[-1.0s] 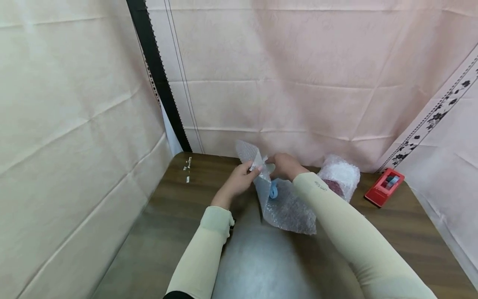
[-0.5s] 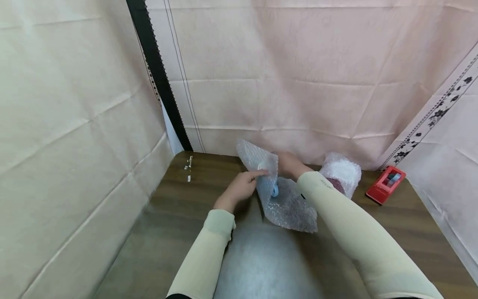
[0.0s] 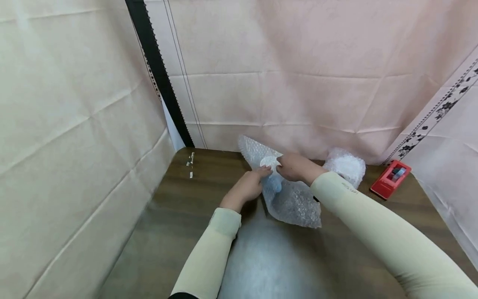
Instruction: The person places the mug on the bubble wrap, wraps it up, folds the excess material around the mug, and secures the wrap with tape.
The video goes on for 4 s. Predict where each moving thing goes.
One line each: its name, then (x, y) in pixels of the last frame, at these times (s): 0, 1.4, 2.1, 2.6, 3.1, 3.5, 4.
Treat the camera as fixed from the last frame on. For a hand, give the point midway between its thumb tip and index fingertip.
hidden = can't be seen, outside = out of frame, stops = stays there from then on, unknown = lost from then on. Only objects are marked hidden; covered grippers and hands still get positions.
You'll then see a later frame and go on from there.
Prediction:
clear bubble wrap sheet: (281, 189) (268, 179) (268, 184) (278, 187) (280, 188) (279, 187) (284, 185)
left hand: (264, 176) (233, 172) (241, 174) (261, 170) (263, 178) (264, 170) (262, 173)

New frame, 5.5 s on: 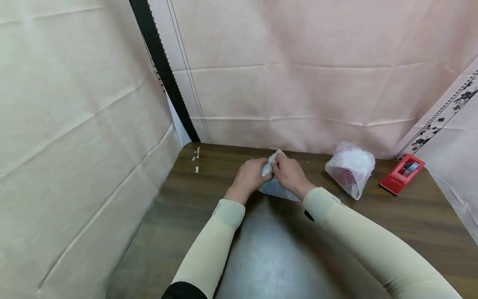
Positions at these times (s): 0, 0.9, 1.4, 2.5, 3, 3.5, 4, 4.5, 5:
clear tape strip: hidden hidden hidden hidden hidden (405, 171) (400, 176) (398, 176) (395, 179)
left hand: (268, 166) (265, 170) (264, 175) (267, 182) stops
right hand: (271, 165) (282, 175) (272, 176) (417, 168) unknown

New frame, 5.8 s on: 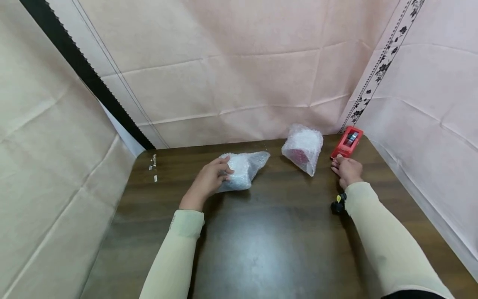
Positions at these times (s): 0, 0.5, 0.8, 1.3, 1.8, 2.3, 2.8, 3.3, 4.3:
clear tape strip: (338, 156) (297, 134) (226, 147) (229, 158) (229, 158) (230, 159) hidden hidden hidden
right hand: (335, 157) (291, 132) (227, 149) (227, 159) (228, 158) (228, 160) (232, 148) (245, 160) unknown

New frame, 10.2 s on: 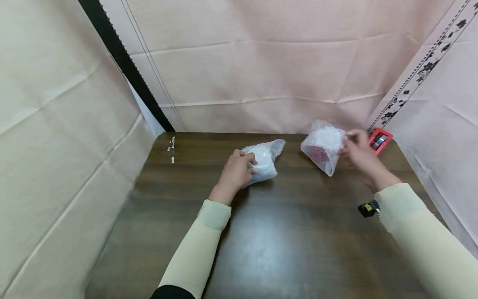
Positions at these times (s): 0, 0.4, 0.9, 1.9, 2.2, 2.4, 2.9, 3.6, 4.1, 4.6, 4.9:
clear tape strip: (308, 146) (284, 141) (264, 144) (259, 151) (260, 150) (262, 152) (274, 160) (276, 147) (259, 128) (252, 135) (252, 132)

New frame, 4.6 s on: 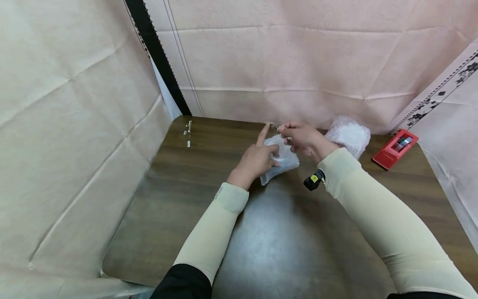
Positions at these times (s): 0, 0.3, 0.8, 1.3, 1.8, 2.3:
clear tape strip: (274, 126) (274, 124) (273, 125) (283, 155) (284, 161) hidden
right hand: (277, 128) (278, 122) (276, 127) (283, 152) (287, 163) (289, 166)

